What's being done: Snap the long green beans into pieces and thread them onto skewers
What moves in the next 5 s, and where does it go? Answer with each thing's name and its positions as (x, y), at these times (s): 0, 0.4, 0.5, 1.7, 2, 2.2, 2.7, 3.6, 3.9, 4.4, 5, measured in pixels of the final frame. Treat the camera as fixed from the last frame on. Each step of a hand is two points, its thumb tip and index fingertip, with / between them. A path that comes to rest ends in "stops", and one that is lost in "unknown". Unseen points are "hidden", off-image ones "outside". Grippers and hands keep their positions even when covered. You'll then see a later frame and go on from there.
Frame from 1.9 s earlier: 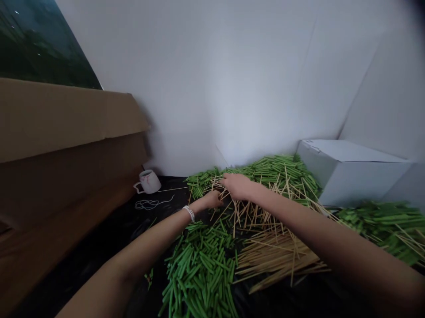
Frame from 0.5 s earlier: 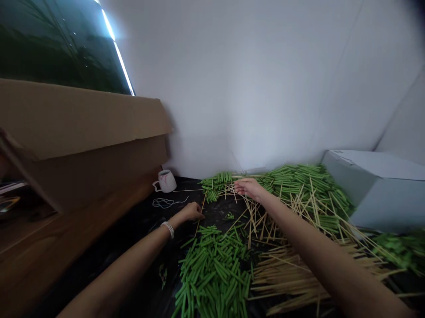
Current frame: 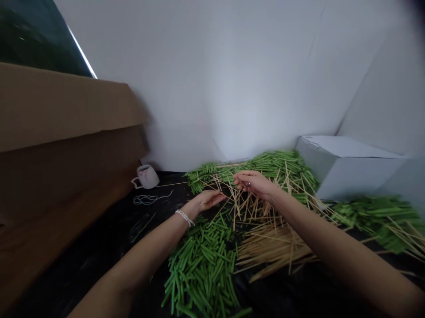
bamboo skewer: hidden hidden hidden hidden hidden hidden (287, 231) (250, 267) (239, 240) (263, 246) (268, 257)
left hand: (221, 191)/(221, 194) (226, 247)/(231, 243) (233, 313)/(243, 310) outside/(203, 313) (200, 317)/(204, 312) outside/(203, 313) (200, 315)/(203, 312) outside/(217, 306) (211, 282)/(215, 281) (225, 252)/(226, 251) (220, 234)/(222, 230)
right hand: (237, 178)/(234, 180) (272, 241)/(268, 244) (306, 274)/(298, 268) (306, 242)/(301, 243) (307, 227)/(304, 229) (324, 223)/(322, 227) (275, 237)/(278, 240) (271, 243)/(270, 237) (258, 259)/(259, 257) (251, 240)/(242, 234) (253, 244)/(240, 231)

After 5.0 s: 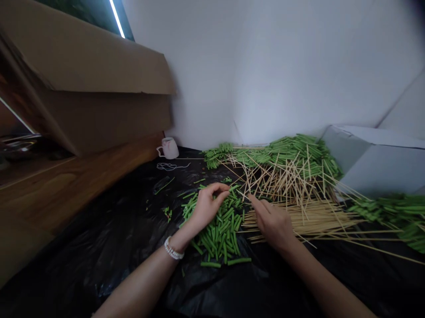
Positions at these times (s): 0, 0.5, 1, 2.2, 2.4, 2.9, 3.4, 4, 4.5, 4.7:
bamboo skewer: (272, 218) (271, 219) (270, 220) (268, 222) (266, 224) (264, 226) (265, 226) (264, 227) (259, 225) (263, 222)
green bean piece: (227, 189) (230, 191) (232, 192) (229, 197) (230, 199) (231, 201) (233, 202) (232, 202) (237, 205) (240, 204)
left hand: (230, 192)/(232, 191) (229, 194)/(231, 192) (230, 195)/(232, 193) (231, 198)/(230, 195) (232, 199)/(230, 197) (233, 203)/(230, 201) (235, 206)/(232, 205) (232, 200)/(231, 203) (238, 208)/(237, 210) (231, 197)/(233, 202)
right hand: (259, 206)/(248, 194) (256, 211)/(243, 199) (256, 210)/(243, 200) (251, 213)/(242, 202) (249, 216)/(241, 206) (249, 218)/(239, 209) (250, 219)/(239, 209) (249, 217)/(240, 207) (247, 217)/(238, 209) (253, 214)/(243, 203)

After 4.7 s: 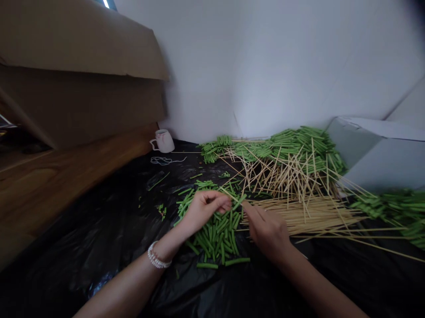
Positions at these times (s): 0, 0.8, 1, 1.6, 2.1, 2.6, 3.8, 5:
green bean piece: hidden hidden hidden (217, 209) (214, 189) (217, 190) (220, 191) (233, 206)
left hand: (229, 197)/(231, 202) (212, 212)/(222, 208) (216, 211)/(222, 208) (221, 207)/(222, 207) (217, 187)/(218, 186) (220, 190)/(220, 188) (221, 193)/(220, 193) (232, 206)/(231, 208)

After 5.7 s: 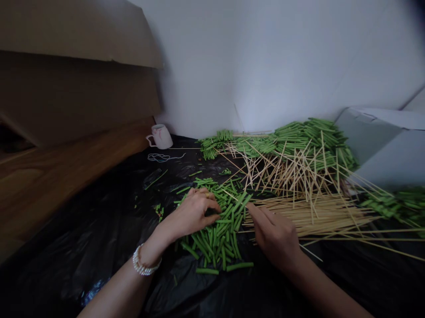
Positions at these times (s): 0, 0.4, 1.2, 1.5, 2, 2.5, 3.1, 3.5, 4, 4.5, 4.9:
bamboo skewer: (272, 225) (271, 226) (271, 227) (271, 228) (272, 230) (271, 231) (268, 232) (265, 231) (271, 225) stops
green bean piece: (244, 204) (244, 205) (242, 207) (242, 206) (241, 208) (241, 208) (240, 210) (238, 210) (245, 203) (244, 203) (243, 206)
green bean piece: hidden (216, 191) (217, 191) (218, 191) (220, 192) (221, 194) (223, 200) (229, 204) (236, 199) (235, 199) (233, 202)
green bean piece: hidden hidden hidden hidden hidden hidden hidden hidden hidden (223, 213) (218, 191)
left hand: (222, 217)/(222, 215) (219, 191)/(218, 191) (219, 191)/(219, 191) (220, 191)/(220, 192) (223, 193)/(222, 197) (223, 196)/(219, 195) (224, 199)/(222, 198) (233, 210)/(230, 209) (229, 219)/(226, 217) (227, 214)/(227, 217) (221, 191)/(220, 194)
right hand: (256, 215)/(246, 205) (257, 216)/(246, 206) (255, 218)/(244, 207) (256, 218)/(244, 207) (255, 220)/(242, 209) (254, 221)/(242, 209) (253, 222)/(241, 211) (249, 222)/(238, 212) (257, 213)/(248, 203) (256, 214)/(247, 204) (254, 217)/(244, 207)

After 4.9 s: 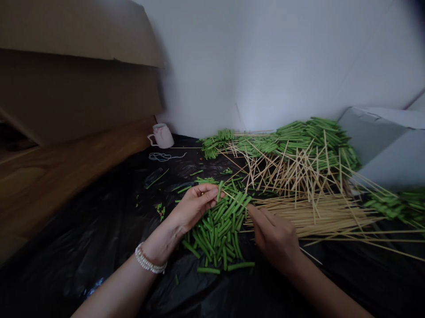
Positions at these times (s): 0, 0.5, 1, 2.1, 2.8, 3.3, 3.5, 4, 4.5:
green bean piece: (219, 191) (219, 192) (221, 193) (231, 199) (230, 199) (229, 200) stops

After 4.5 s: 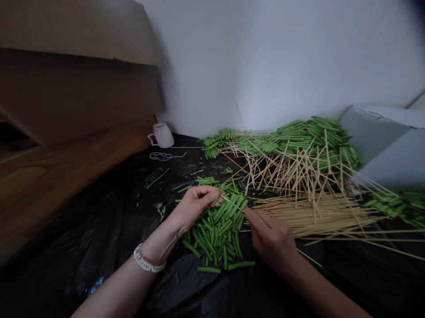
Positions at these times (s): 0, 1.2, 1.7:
green bean piece: (241, 208) (240, 209) (248, 203)
green bean piece: (219, 194) (225, 199) (229, 193)
left hand: (224, 192)/(225, 196) (229, 202)/(228, 202) (218, 206)/(221, 205)

